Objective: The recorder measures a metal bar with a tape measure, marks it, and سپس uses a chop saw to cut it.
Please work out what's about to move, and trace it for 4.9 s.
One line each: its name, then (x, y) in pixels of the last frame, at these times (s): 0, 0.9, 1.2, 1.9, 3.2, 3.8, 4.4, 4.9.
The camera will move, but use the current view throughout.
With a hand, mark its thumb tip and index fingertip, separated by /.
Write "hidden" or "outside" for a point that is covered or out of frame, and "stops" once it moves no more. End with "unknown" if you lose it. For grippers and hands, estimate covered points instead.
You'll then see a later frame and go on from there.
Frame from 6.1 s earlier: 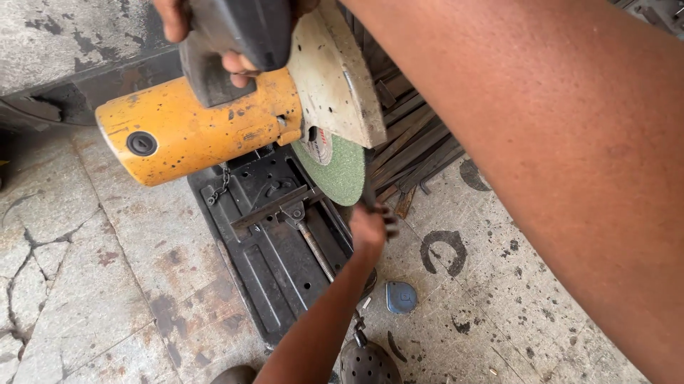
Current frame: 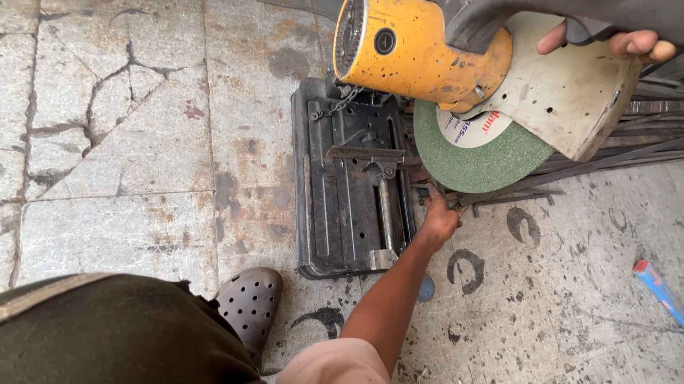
yellow and black chop saw: (449, 107) (463, 129) (470, 122) (493, 126) (456, 121) (453, 120) stops
flat metal bar: (442, 194) (465, 252) (481, 288) (338, 190) (339, 145) (334, 148) (327, 150) (324, 154)
left hand: (458, 214)/(426, 184) (454, 277)/(452, 253) (473, 313)/(464, 307) (316, 208)/(316, 204) (321, 155)/(324, 147) (312, 161)/(318, 155) (311, 176)/(312, 151) (304, 174)/(308, 154)
right hand: (553, 25)/(596, 48) (556, 143)/(548, 110) (555, 137)/(547, 105) (573, 139)/(550, 115) (548, 142)/(538, 119) (548, 141)/(540, 115) (541, 135)/(531, 102) (546, 140)/(539, 105)

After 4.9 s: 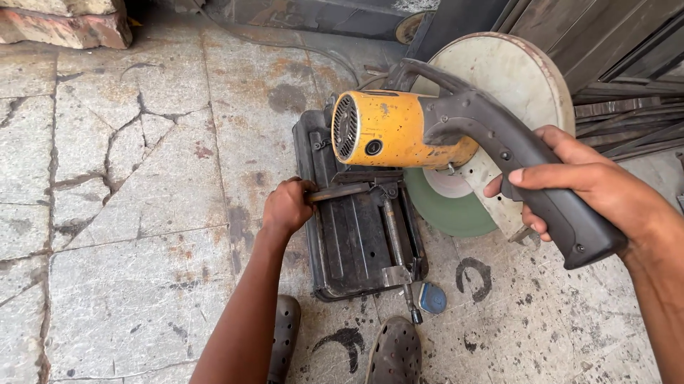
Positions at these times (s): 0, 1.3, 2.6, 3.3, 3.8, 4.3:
yellow and black chop saw: (438, 165) (438, 159) (455, 166) (459, 161) (468, 160) (478, 161)
left hand: (311, 208)/(313, 190) (315, 191)/(314, 183) (409, 297)/(399, 306) (416, 296)/(426, 314) (402, 309)/(405, 313) (426, 306)/(439, 317)
right hand: (517, 179)/(510, 145) (526, 160)/(518, 132) (529, 160)/(512, 129) (537, 163)/(522, 133) (536, 161)/(522, 129) (534, 156)/(522, 134)

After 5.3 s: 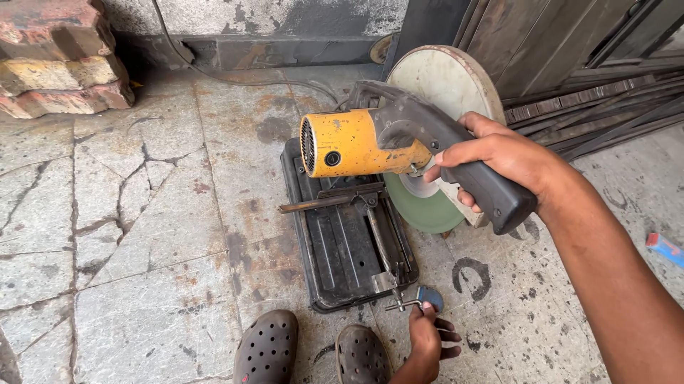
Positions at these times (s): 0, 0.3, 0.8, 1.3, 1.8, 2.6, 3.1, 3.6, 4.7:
left hand: (425, 304)/(436, 311) (422, 305)/(443, 316) (407, 300)/(430, 296) (409, 302)/(418, 308) (393, 308)/(416, 313) (412, 306)/(392, 325) (386, 295)/(378, 308) (386, 307)/(390, 322) (355, 128)/(315, 116)
right hand: (441, 156)/(454, 126) (439, 156)/(454, 128) (440, 162)/(467, 135) (448, 163)/(473, 135) (450, 160)/(476, 136) (450, 165)/(473, 141) (455, 161)/(482, 137) (451, 163)/(475, 140) (454, 181)/(461, 135)

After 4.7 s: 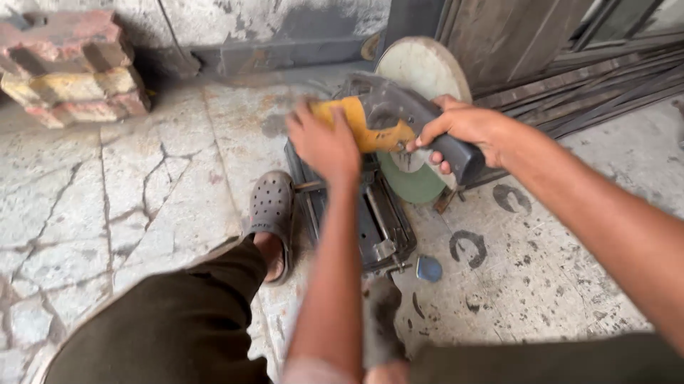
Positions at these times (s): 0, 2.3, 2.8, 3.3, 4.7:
yellow and black chop saw: (389, 147) (385, 112) (385, 112) hidden (352, 150)
short rusty metal strip: (444, 201) (444, 201) (479, 213) (450, 202) hidden

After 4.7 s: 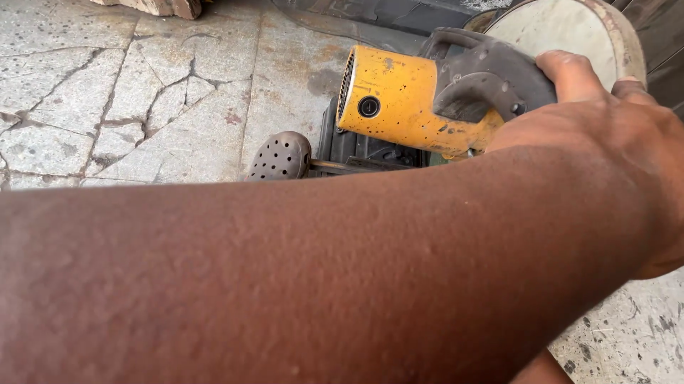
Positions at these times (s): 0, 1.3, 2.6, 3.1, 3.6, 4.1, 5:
yellow and black chop saw: (465, 144) (464, 147) (459, 132) (455, 132) (449, 130) (444, 130) (450, 134)
left hand: (595, 146)/(612, 108) (605, 221)/(627, 200) (567, 211)/(617, 193) (563, 209)/(607, 200) (563, 205)/(604, 194) (556, 210)/(594, 196) (553, 213)/(588, 201)
right hand: (472, 211)/(464, 203) (489, 277)/(482, 267) (479, 210)/(455, 202) (472, 207)/(449, 200) (474, 202)/(454, 195) (468, 201)/(453, 199) (469, 206)/(460, 200)

